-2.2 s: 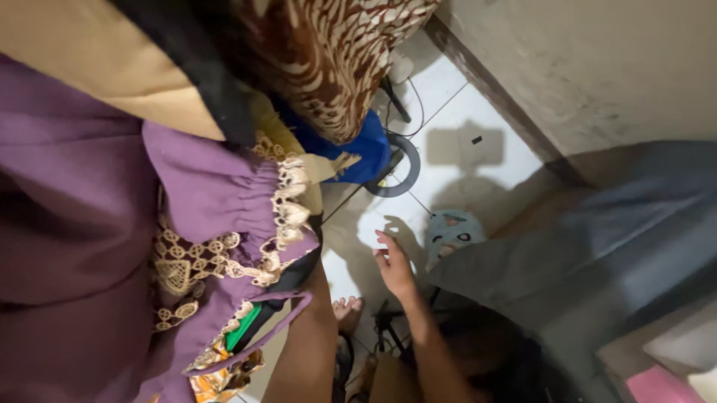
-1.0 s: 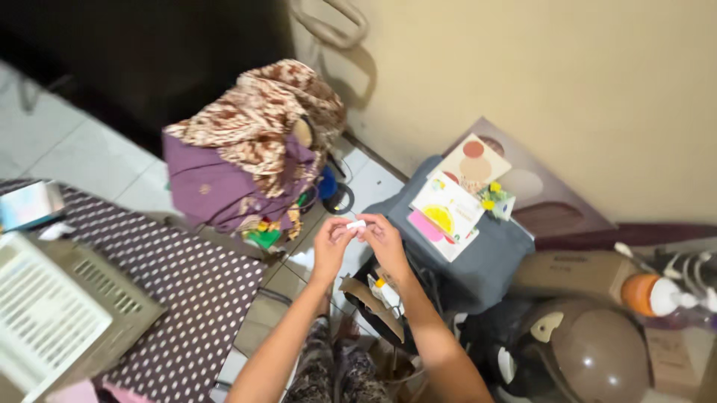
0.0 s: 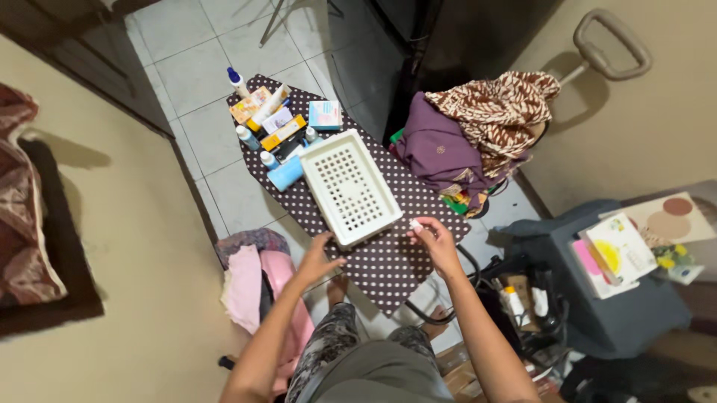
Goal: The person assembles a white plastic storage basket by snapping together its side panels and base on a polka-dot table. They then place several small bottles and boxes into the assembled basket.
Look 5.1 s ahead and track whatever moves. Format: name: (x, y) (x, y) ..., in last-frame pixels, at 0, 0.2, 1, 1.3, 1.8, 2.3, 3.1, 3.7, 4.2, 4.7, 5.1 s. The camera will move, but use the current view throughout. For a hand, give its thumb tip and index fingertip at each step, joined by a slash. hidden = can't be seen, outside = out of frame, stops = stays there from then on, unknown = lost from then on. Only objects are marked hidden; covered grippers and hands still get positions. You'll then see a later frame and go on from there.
white plastic two-tier basket: (350, 188) (343, 191) (323, 197) (306, 189) (310, 184) (310, 186) (298, 176) (295, 174) (301, 172) (306, 170) (324, 157)
small white plastic foot peg: (416, 225) (425, 221) (413, 209) (392, 194) (399, 188) (388, 184) (394, 189) (393, 194) (400, 196) (400, 194) (404, 198)
left hand: (342, 258)/(329, 232) (368, 252)/(362, 240) (333, 198)/(337, 188) (315, 186)/(322, 180) (317, 189)/(324, 183) (312, 187)/(324, 185) (323, 201)/(334, 198) (322, 200)/(332, 198) (329, 198)/(338, 194) (331, 197)/(339, 193) (337, 200)/(343, 187)
right hand: (418, 228)/(414, 221) (426, 224)/(423, 218) (416, 216)/(418, 207) (395, 200)/(396, 190) (399, 195)/(401, 183) (390, 190)/(393, 179) (394, 189)/(392, 182) (397, 199)/(390, 185) (409, 195)/(397, 186) (407, 196)/(397, 188) (414, 198)/(403, 190)

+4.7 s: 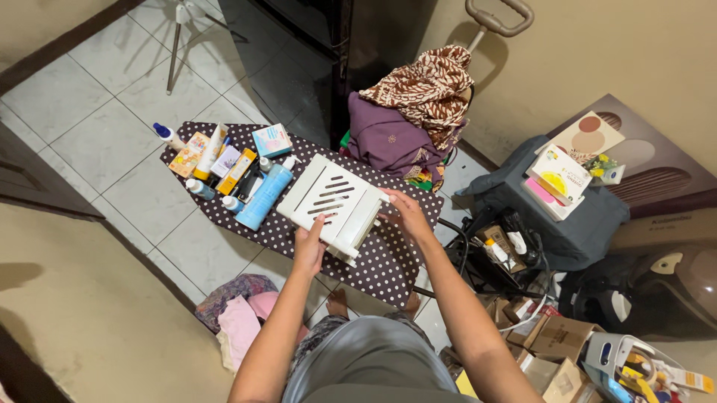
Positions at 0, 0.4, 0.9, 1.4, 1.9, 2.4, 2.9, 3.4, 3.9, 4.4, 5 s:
white plastic two-tier basket: (333, 207) (338, 207) (356, 197) (335, 202) (369, 208) (387, 212) (390, 213) (384, 214) (373, 212) (369, 206) (368, 205)
small white plastic foot peg: (384, 197) (390, 200) (417, 204) hidden hidden hidden hidden hidden hidden hidden hidden
left hand: (320, 218)/(326, 212) (328, 219)/(329, 205) (369, 219)/(368, 207) (390, 249)/(382, 244) (406, 258)/(406, 249) (342, 256)/(342, 248) (320, 249)/(319, 245) (311, 235)/(310, 221) (319, 224)/(324, 196) (319, 216)/(323, 181) (316, 216)/(320, 183)
right hand: (392, 197)/(380, 192) (399, 198)/(386, 193) (424, 206)/(415, 198) (415, 205)/(399, 202) (412, 226)/(422, 201) (429, 218)/(436, 200) (427, 221)/(447, 191) (351, 228)/(356, 201) (390, 235)/(419, 215) (329, 228)/(328, 193) (330, 218)/(323, 186)

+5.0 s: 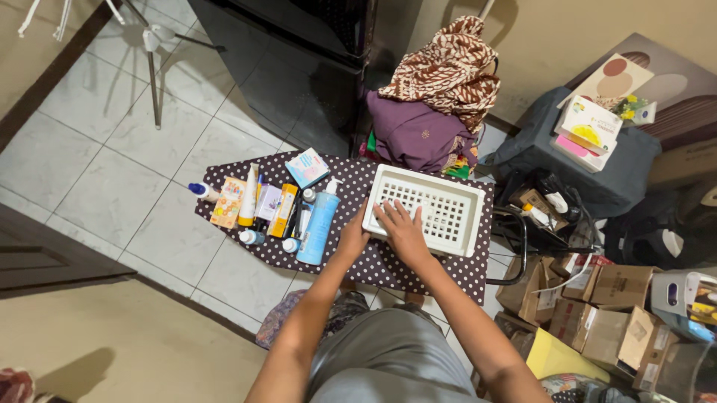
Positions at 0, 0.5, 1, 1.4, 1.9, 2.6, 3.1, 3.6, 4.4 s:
white plastic two-tier basket: (423, 212) (426, 215) (425, 216) (429, 219) (431, 218) (412, 222) (410, 221) (417, 202) (418, 201)
small blue bottle with white cap: (290, 245) (290, 245) (290, 245) (290, 245) (290, 245) (290, 245) (278, 255) (307, 242) (269, 262)
left hand: (368, 233)/(365, 199) (371, 233)/(366, 198) (369, 229)/(363, 204) (372, 234)/(369, 225) (375, 239)/(366, 214) (341, 251)/(342, 236) (283, 258)/(269, 246) (314, 246)/(303, 232) (277, 263)/(261, 258)
right hand: (389, 236)/(376, 206) (360, 220)/(374, 186) (357, 216)/(368, 185) (359, 219)/(369, 186) (362, 218)/(370, 186) (375, 224)/(377, 198) (407, 256)/(392, 224) (421, 223)/(407, 197) (420, 222)/(406, 195)

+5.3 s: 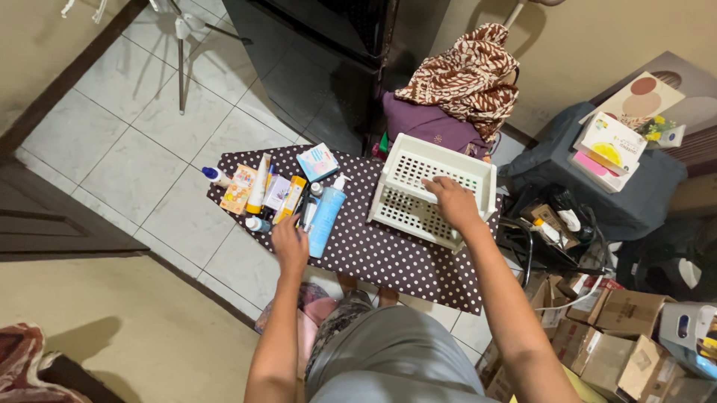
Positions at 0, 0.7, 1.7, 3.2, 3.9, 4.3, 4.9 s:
white plastic two-tier basket: (434, 190) (433, 192) (433, 191) (459, 200) (452, 196) (451, 187) (449, 191)
light blue and white square boxes: (317, 161) (320, 170) (358, 202) (443, 223) (469, 208) (451, 211) (419, 209)
left hand: (300, 230)/(295, 215) (325, 190)/(309, 153) (359, 208)/(354, 181) (432, 222)/(424, 202) (449, 202)/(446, 176) (406, 175)/(412, 168) (405, 176)/(411, 171)
right hand: (439, 205)/(425, 181) (428, 205)/(429, 183) (434, 194)/(431, 185) (458, 218)/(469, 202) (477, 219)/(479, 199) (451, 230)/(472, 204) (422, 213)/(430, 203)

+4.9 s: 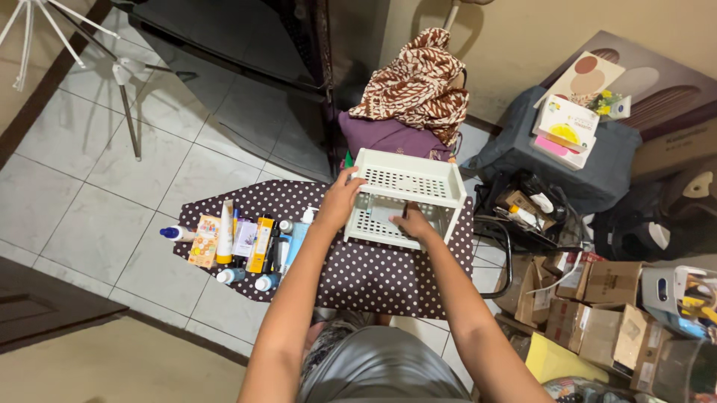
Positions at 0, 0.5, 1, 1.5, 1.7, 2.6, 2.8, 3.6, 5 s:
light blue and white square boxes: (387, 215) (377, 206) (377, 201) hidden hidden hidden hidden hidden hidden
small lavender box: (244, 238) (244, 238) (244, 238) (244, 238) (244, 238) (246, 231) (245, 231) (321, 254) (372, 220)
long orange and white box: (260, 245) (260, 245) (260, 245) (260, 245) (260, 245) (262, 237) (261, 238) (331, 265) (365, 271)
left hand: (359, 189)/(365, 183) (359, 189)/(364, 183) (358, 190)/(363, 183) (356, 189)/(361, 179) (345, 198)/(349, 179) (263, 248)/(233, 235) (265, 246)/(234, 234) (315, 274)/(316, 243) (376, 235)/(366, 215)
right hand: (390, 219)/(397, 206) (375, 212)/(388, 191) (375, 216)/(389, 192) (390, 219)/(389, 203) (392, 210)/(391, 186) (390, 214)/(388, 190) (389, 214)/(388, 190) (388, 215)/(387, 189) (398, 208)/(392, 193)

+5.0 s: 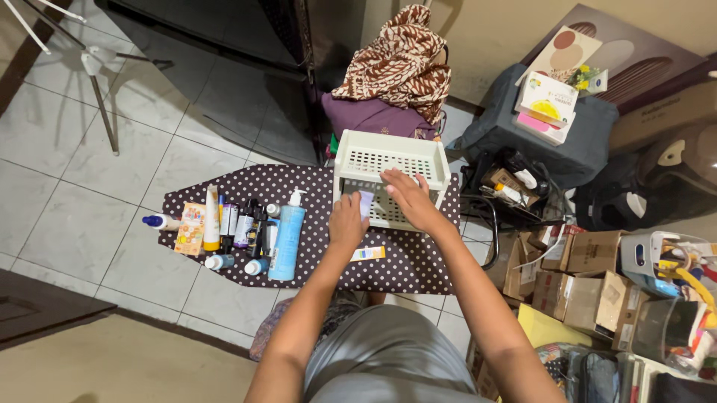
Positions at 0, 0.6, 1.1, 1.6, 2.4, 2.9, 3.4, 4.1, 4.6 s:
long orange and white box: (365, 254) (365, 254) (354, 259) (396, 204) (393, 198) (395, 198) (390, 197) stops
left hand: (368, 219)/(358, 198) (350, 192)/(355, 172) (347, 197)/(357, 175) stops
right hand: (391, 189)/(383, 175) (389, 198)/(383, 181) (379, 257)/(367, 244) (411, 219)/(412, 205) (412, 199)/(414, 187) (398, 211)/(398, 197) (403, 208)/(400, 188) (398, 195)/(399, 204) (400, 206)/(400, 198)

